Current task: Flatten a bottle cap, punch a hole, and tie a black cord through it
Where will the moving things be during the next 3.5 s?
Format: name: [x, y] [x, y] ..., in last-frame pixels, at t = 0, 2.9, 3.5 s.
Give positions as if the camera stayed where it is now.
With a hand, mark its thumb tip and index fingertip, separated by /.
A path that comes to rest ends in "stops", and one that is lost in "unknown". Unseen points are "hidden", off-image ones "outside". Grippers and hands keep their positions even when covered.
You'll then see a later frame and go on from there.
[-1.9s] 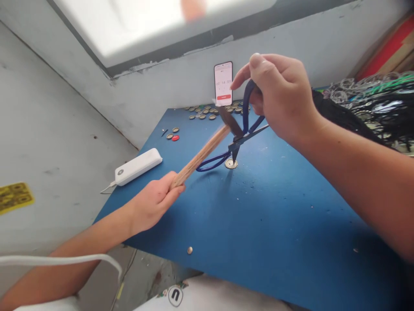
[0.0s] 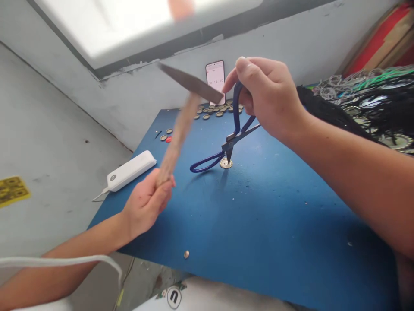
wooden-handled hammer: [181, 131] [203, 144] [203, 144]
blue-handled scissors: [230, 143] [200, 112] [212, 119]
flattened bottle cap: [226, 163] [210, 87] hidden
left hand: [173, 183]/[170, 190] [212, 117]/[213, 126] [200, 130]/[204, 124]
right hand: [234, 60]/[229, 95] [190, 153]/[188, 150] [230, 116]/[236, 129]

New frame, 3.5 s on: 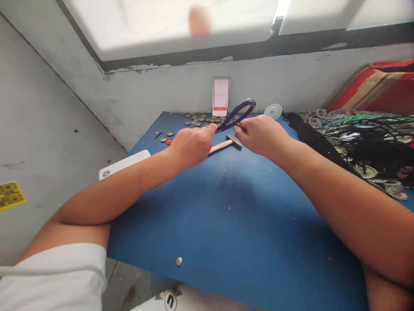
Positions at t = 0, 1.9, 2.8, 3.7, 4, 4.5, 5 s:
blue-handled scissors: [219, 129] [214, 129] [213, 128] [209, 128] [209, 129] [205, 138] [216, 149]
flattened bottle cap: hidden hidden [237, 122] [235, 123] [235, 124] [234, 124] [250, 120]
left hand: [206, 137]/[210, 132] [214, 134]/[206, 131] [215, 131]/[207, 136] [211, 130]/[204, 130] [212, 131]/[202, 138] [215, 132]/[207, 144] [226, 137]/[224, 152]

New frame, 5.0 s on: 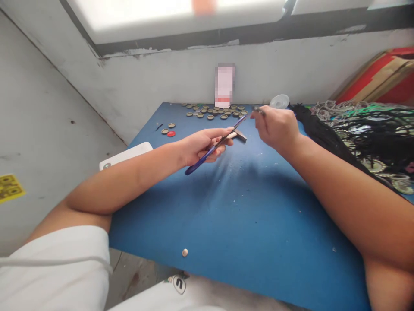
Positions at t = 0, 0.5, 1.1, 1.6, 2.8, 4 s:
blue-handled scissors: [221, 141] [202, 127] [207, 139] stops
flattened bottle cap: [258, 111] [246, 130] [238, 164] [239, 168] hidden [240, 167]
left hand: [232, 128]/[230, 144] [210, 125]/[204, 130] [240, 157]/[242, 156] [235, 173]/[239, 172] [325, 147]/[322, 153] [256, 146]/[258, 149]
right hand: [250, 112]/[249, 122] [243, 139]/[251, 149] [241, 174]/[254, 183] [239, 166]/[248, 167] unknown

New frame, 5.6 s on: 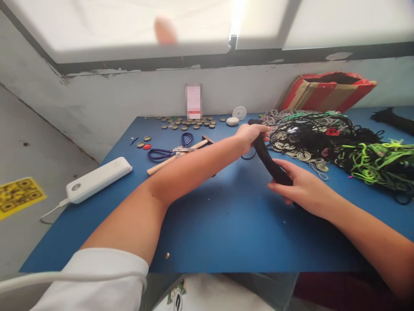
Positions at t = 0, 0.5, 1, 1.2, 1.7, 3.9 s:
bundle of black cords: [279, 175] [320, 189] [302, 187] [305, 189] [276, 175] [276, 175]
left hand: [270, 123]/[267, 130] [269, 106]/[266, 111] [250, 118]/[251, 119] [249, 131]/[254, 132] [255, 142]/[251, 144] [228, 105]/[231, 102]

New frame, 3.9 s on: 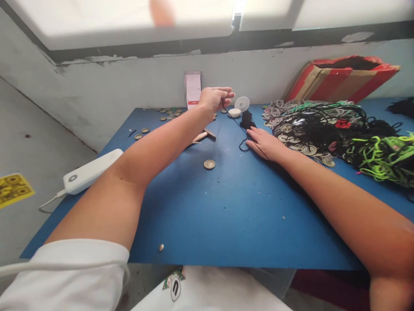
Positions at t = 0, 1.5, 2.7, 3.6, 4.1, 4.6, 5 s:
single black cord: [234, 118] hidden [146, 172] [150, 174] stops
left hand: [227, 94]/[231, 91] [174, 127]/[188, 121] [185, 156]/[192, 148] [210, 160]/[214, 166] [210, 167]/[209, 169] [212, 165]/[209, 168] [212, 162]/[208, 167]
right hand: [244, 144]/[243, 135] [239, 144]/[238, 138] [204, 169]/[209, 169] [210, 176]/[204, 179] [211, 172]/[209, 174] [213, 166]/[214, 169] [213, 169]/[209, 160]

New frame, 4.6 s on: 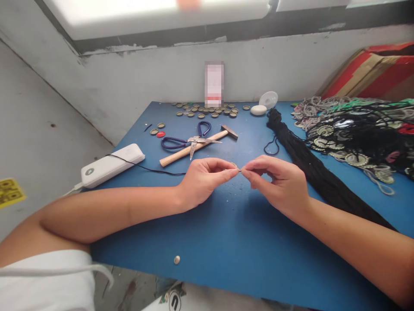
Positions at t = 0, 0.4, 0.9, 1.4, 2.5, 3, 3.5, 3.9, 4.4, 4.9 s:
single black cord: [169, 174] [169, 173] [173, 174] [178, 170] stops
right hand: [243, 171]/[245, 175] [242, 175]/[241, 164] [243, 173]/[236, 166] [242, 168]/[236, 168] [243, 168]/[238, 160] [240, 168]/[234, 161] [243, 172]/[234, 159] [243, 168]/[234, 165] [240, 167]/[232, 156] [241, 168]/[233, 157]

